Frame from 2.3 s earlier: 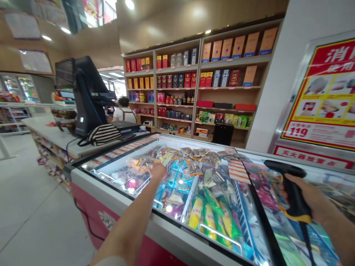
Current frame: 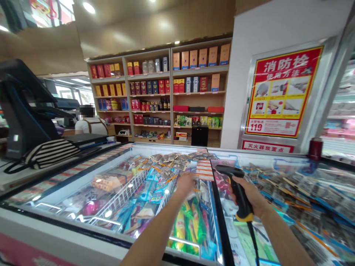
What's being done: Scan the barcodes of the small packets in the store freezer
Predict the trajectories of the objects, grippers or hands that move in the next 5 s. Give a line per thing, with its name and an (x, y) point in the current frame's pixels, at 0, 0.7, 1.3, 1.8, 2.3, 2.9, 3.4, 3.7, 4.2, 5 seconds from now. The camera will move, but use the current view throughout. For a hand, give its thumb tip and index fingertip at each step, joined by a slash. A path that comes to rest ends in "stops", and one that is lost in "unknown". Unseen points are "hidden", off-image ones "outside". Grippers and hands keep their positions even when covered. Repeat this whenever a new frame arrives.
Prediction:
black and yellow barcode scanner: (240, 192) (232, 199) (262, 189) (281, 190) (301, 192) (240, 186) (228, 195) (227, 195) (229, 197) (321, 198)
small clear packet with orange edge: hidden hidden hidden hidden hidden hidden (180, 178) (182, 174) (182, 170) (242, 169)
right hand: (231, 178)/(230, 186) (222, 182)/(219, 187) (254, 175)/(252, 180) unknown

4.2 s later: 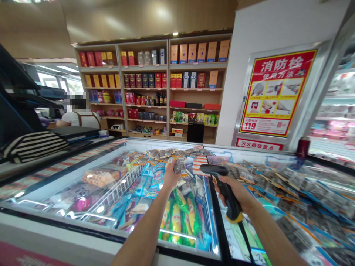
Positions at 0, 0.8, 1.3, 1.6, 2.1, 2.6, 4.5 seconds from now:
black and yellow barcode scanner: (226, 192) (309, 192) (266, 183) (235, 178) (232, 187) (227, 195) (278, 183)
small clear packet with orange edge: (179, 166) (238, 165) hidden hidden hidden hidden hidden
small clear packet with orange edge: hidden hidden hidden (189, 174) (188, 169) (181, 167) hidden
left hand: (178, 174)/(177, 160) (243, 174)/(240, 161) (193, 166)/(188, 161) (187, 174)/(187, 170) (186, 174)/(182, 162) (176, 169)/(174, 158) (201, 165)/(198, 158)
right hand: (218, 177)/(216, 182) (298, 179)/(296, 182) (258, 171)/(258, 179) (229, 167)/(228, 175) (224, 173)/(224, 182) (217, 180)/(215, 185) (269, 171)/(268, 175)

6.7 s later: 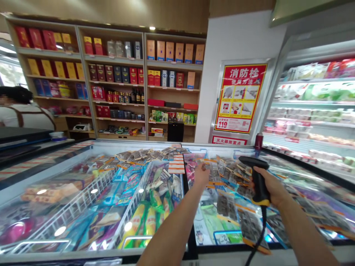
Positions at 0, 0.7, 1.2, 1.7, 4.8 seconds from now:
black and yellow barcode scanner: (258, 180) (233, 173) (233, 174) (232, 177) (259, 185)
left hand: (210, 170)/(209, 164) (176, 165)/(175, 159) (187, 154)/(188, 150) unknown
right hand: (251, 169)/(252, 174) (228, 162)/(228, 167) (227, 164)/(227, 173) (227, 165)/(226, 174) (253, 175)/(253, 179)

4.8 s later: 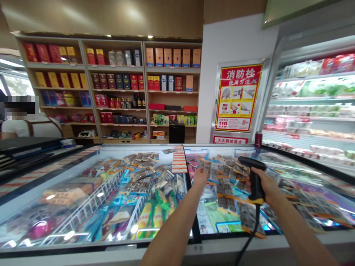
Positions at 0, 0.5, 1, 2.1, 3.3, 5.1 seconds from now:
black and yellow barcode scanner: (256, 180) (255, 182) (220, 177) (204, 193) (244, 180) (198, 192)
small clear snack packet: hidden hidden (160, 174) (165, 164) hidden hidden
left hand: (208, 169)/(208, 169) (205, 174)/(203, 167) (171, 176)/(171, 174) (163, 164)/(163, 164) (195, 171)/(196, 166) (159, 170)/(155, 163)
right hand: (250, 170)/(250, 174) (249, 172)/(249, 176) (215, 166)/(215, 174) (196, 179)/(195, 185) (237, 169)/(236, 175) (190, 178)/(189, 185)

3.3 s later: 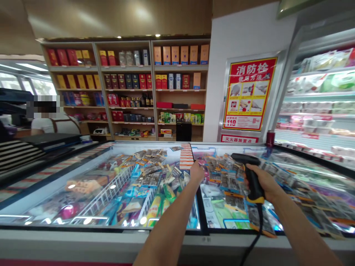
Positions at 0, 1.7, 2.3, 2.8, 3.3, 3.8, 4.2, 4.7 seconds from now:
black and yellow barcode scanner: (252, 177) (205, 187) (230, 176) (275, 181) (254, 179) (214, 177) (205, 185) (199, 193)
small clear snack packet: hidden (166, 159) (183, 161) hidden hidden hidden hidden hidden
left hand: (202, 167)/(203, 163) (167, 165)/(164, 159) (183, 165)/(180, 160) unknown
right hand: (245, 166)/(245, 172) (198, 173)/(197, 180) (224, 164)/(223, 171) (267, 170)/(267, 175) (248, 169)/(247, 173) (208, 165)/(209, 174) (197, 172)/(198, 180) (191, 180)/(191, 185)

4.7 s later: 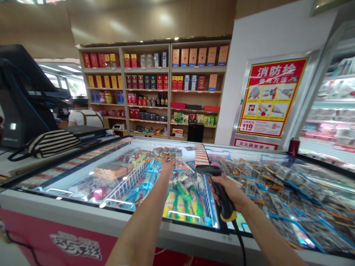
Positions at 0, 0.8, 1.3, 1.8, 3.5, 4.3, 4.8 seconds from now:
black and yellow barcode scanner: (220, 191) (223, 188) (273, 183) (280, 186) (219, 188) (242, 181) (292, 189)
small clear packet with blue edge: (175, 158) (180, 159) (220, 169) hidden hidden hidden hidden
small clear snack packet: hidden hidden hidden hidden (178, 159) (190, 159) (235, 170)
left hand: (175, 159)/(173, 157) (181, 158)/(178, 155) (216, 168)/(218, 164) (215, 169)/(215, 162) (178, 157)/(175, 159) (188, 159)/(185, 158) (235, 173)/(234, 165)
right hand: (212, 178)/(212, 183) (215, 175)/(215, 179) (265, 172)/(266, 177) (271, 175)/(270, 179) (211, 175)/(211, 181) (235, 169)/(235, 175) (282, 177)/(283, 181)

